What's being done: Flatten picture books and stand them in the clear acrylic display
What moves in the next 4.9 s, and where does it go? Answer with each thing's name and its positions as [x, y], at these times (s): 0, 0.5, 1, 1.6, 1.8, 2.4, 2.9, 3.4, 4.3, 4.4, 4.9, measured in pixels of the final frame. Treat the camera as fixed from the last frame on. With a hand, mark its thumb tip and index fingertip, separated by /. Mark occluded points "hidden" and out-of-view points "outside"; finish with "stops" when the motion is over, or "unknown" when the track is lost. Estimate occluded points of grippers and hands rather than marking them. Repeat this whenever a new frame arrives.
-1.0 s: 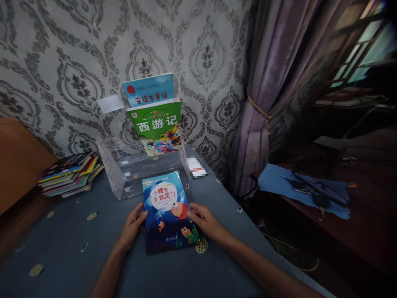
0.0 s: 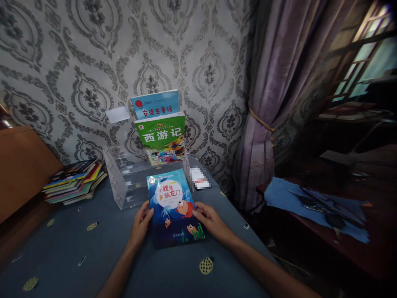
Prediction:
blue picture book with red carp cover: [174, 207] [174, 200] [172, 184] [171, 171] [168, 160] [158, 119] [156, 124] [156, 126] [158, 131] stops
right hand: [190, 210]/[186, 210] [191, 203]/[186, 204] [190, 188]/[184, 188] [189, 176]/[184, 176] [187, 166]/[182, 165] [178, 129]/[175, 128] [178, 133]/[177, 131] [177, 134]/[175, 132] [179, 140]/[177, 138] [179, 142]/[178, 140] [182, 139]/[179, 140]

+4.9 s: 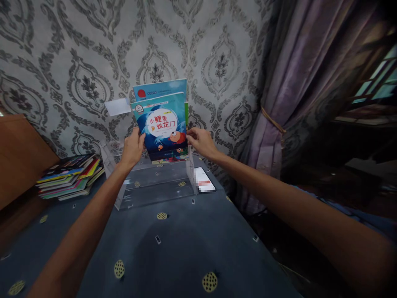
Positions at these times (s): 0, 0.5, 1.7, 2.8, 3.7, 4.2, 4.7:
blue picture book with red carp cover: [163, 129] [164, 133] [166, 137] stops
left hand: [144, 134]/[145, 135] [146, 137]/[146, 137] [146, 122]/[139, 108] [147, 131]/[144, 128] [145, 130]/[144, 127] [146, 137]/[146, 137] [146, 137]/[147, 137]
right hand: [187, 137]/[184, 138] [189, 142]/[186, 143] [185, 104]/[181, 106] unknown

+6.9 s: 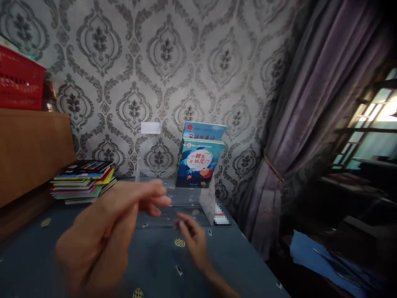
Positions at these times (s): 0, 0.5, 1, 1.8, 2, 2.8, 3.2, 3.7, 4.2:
left hand: [134, 211]/[153, 192] [184, 158]/[172, 148] [186, 156]/[183, 146] [185, 157]/[181, 147] [182, 162]/[178, 152] [100, 198]/[102, 194] [105, 179]/[101, 172] [109, 171]/[102, 166] [98, 176]/[94, 172]

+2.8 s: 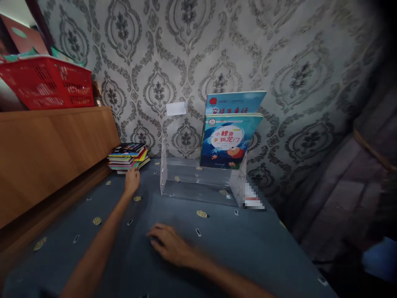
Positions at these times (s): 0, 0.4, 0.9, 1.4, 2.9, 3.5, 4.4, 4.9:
black book with colorful pictures: [128, 149] [128, 149] [131, 147] [130, 149] [127, 152] [124, 163] [124, 177] [125, 186]
left hand: [138, 171]/[139, 169] [140, 157]/[137, 152] [144, 151]/[138, 148] [136, 155]/[133, 152] [126, 163]/[129, 160] [123, 180]/[127, 173] [120, 194]/[125, 185] [118, 206]/[125, 194]
right hand: [152, 244]/[145, 239] [140, 249]/[140, 245] [137, 242]/[138, 238] [136, 248]/[139, 242] [143, 245]/[142, 243] [142, 242]/[141, 243] [140, 243]/[138, 243] [146, 250]/[140, 250]

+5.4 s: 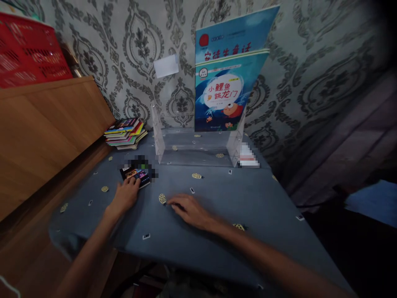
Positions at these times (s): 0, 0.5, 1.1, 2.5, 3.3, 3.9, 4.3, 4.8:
black book with colorful pictures: [136, 173] [144, 179] [158, 189] [223, 204] stops
left hand: [133, 190]/[140, 182] [134, 169]/[132, 166] [147, 175]/[146, 171] [212, 179]/[217, 174] [207, 187]/[211, 181] [206, 187]/[211, 181] [206, 187]/[211, 181] [216, 185]/[218, 185]
right hand: [172, 205]/[165, 205] [204, 185]/[199, 184] [219, 184]/[212, 182] [225, 182]/[216, 179] [211, 184]/[201, 172] [216, 182]/[209, 173] [229, 181]/[222, 172] [235, 175]/[227, 168]

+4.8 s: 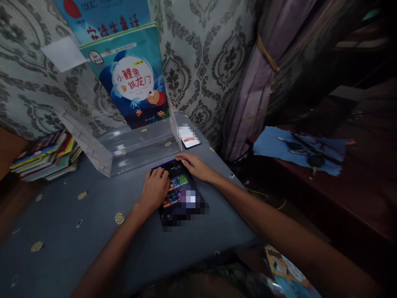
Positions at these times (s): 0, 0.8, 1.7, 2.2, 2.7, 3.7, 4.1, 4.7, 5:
black book with colorful pictures: [177, 192] [177, 191] [178, 192] [176, 190] [171, 190] [179, 191] [179, 190] [170, 188] [167, 185]
left hand: [168, 178]/[170, 176] [194, 202]/[201, 192] [193, 207]/[205, 201] [192, 213]/[199, 202] [171, 200]/[176, 189] [158, 191]/[162, 186] [160, 191]/[162, 179] [166, 196]/[156, 182] [168, 199]/[153, 190]
right hand: [181, 160]/[173, 157] [181, 163]/[173, 158] [180, 164]/[172, 160] [180, 165]/[172, 160] [180, 166]/[171, 162] [178, 170]/[171, 166] [178, 170]/[170, 165] [185, 158]/[179, 154] [185, 158]/[180, 155]

